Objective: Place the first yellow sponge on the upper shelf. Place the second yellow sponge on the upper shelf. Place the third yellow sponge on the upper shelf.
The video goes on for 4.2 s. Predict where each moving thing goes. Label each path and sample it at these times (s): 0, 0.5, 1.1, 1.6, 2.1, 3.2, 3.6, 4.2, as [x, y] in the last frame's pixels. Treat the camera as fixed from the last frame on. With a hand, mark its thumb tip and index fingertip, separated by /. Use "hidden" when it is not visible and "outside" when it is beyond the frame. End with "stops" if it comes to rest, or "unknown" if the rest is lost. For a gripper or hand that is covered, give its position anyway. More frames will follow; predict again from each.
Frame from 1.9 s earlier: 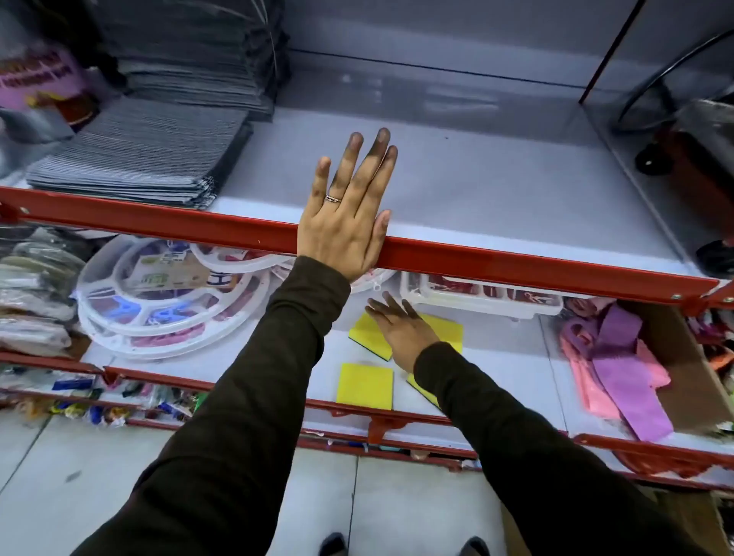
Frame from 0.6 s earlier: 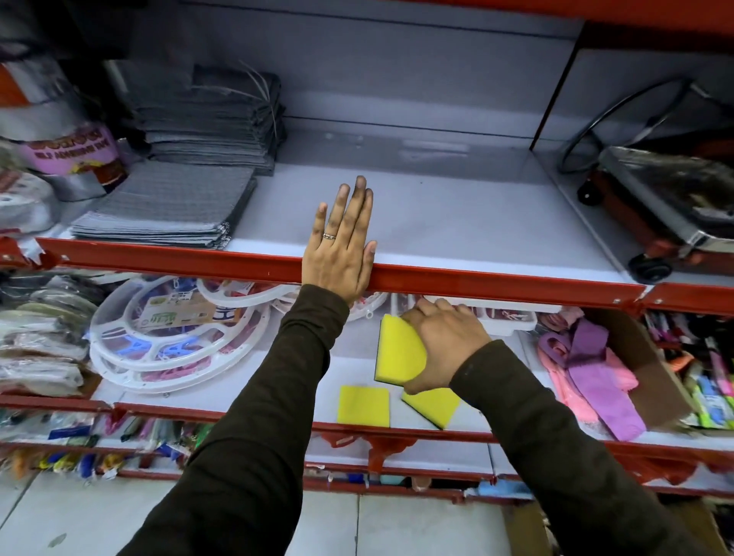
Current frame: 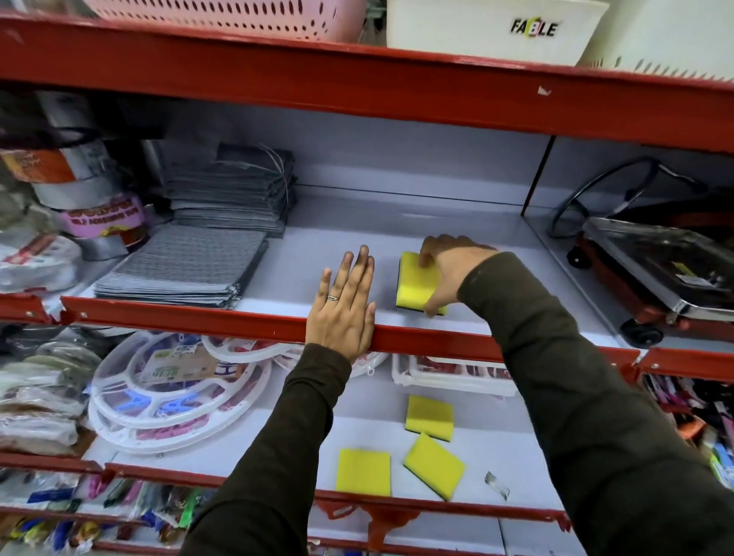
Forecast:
yellow sponge: [420, 283] [406, 306] stops
yellow sponge: [434, 465] [434, 465] [434, 465] [432, 467] [424, 445] [459, 306] stops
right hand: [428, 318]/[425, 267] [411, 323]/[409, 282] [442, 461]/[421, 416] [465, 463]/[416, 434] [437, 483]/[423, 421] [472, 329]/[463, 276] [476, 335]/[461, 276] [462, 429]/[424, 405]

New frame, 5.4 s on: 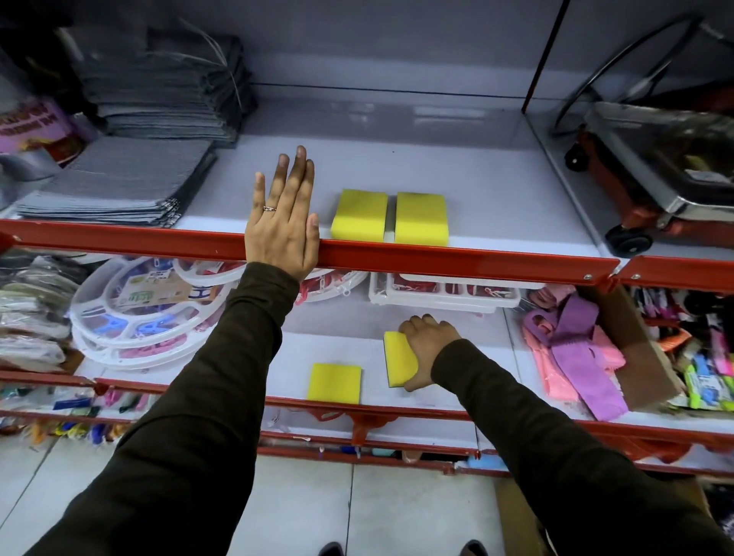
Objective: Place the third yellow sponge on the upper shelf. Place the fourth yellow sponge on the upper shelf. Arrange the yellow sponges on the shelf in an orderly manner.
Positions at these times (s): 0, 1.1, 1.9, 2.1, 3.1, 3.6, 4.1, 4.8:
yellow sponge: [401, 358] [487, 220] stops
yellow sponge: [335, 384] [335, 384] [335, 384] [335, 384] [379, 364] [494, 300] [548, 218] [550, 225]
left hand: [312, 211]/[302, 159] [310, 211]/[300, 165] [312, 213]/[300, 164] [313, 212]/[304, 164] [313, 211]/[303, 163] [313, 210]/[301, 164] [312, 210]/[301, 168] [331, 214]/[335, 176]
right hand: [407, 390]/[409, 336] [483, 248]/[485, 190] [357, 391]/[351, 350] [362, 372]/[321, 353] [383, 400]/[385, 339] [504, 351]/[510, 256] [565, 252]/[555, 185] [479, 220]/[457, 184]

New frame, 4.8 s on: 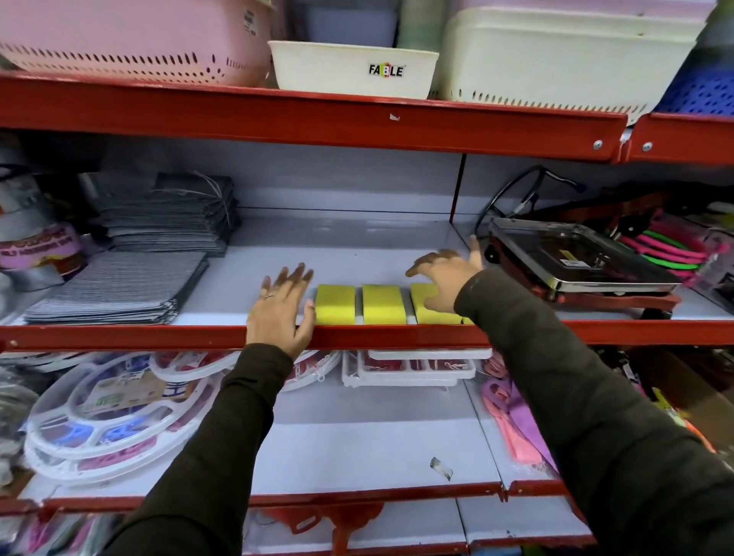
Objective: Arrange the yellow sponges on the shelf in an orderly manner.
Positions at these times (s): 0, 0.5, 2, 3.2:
yellow sponge: [335, 305] [319, 305] [311, 307] [311, 307]
yellow sponge: [383, 305] [357, 306] stops
yellow sponge: [432, 305] [432, 305] [405, 299] [396, 305]
yellow sponge: [477, 301] [478, 305] [446, 298] [440, 302]
left hand: [313, 302]/[314, 274] [308, 311]/[326, 301] [405, 312]/[408, 307] [367, 318]/[366, 305]
right hand: [427, 300]/[408, 276] [387, 320]/[358, 310] [456, 322]/[433, 311] [427, 325]/[406, 312]

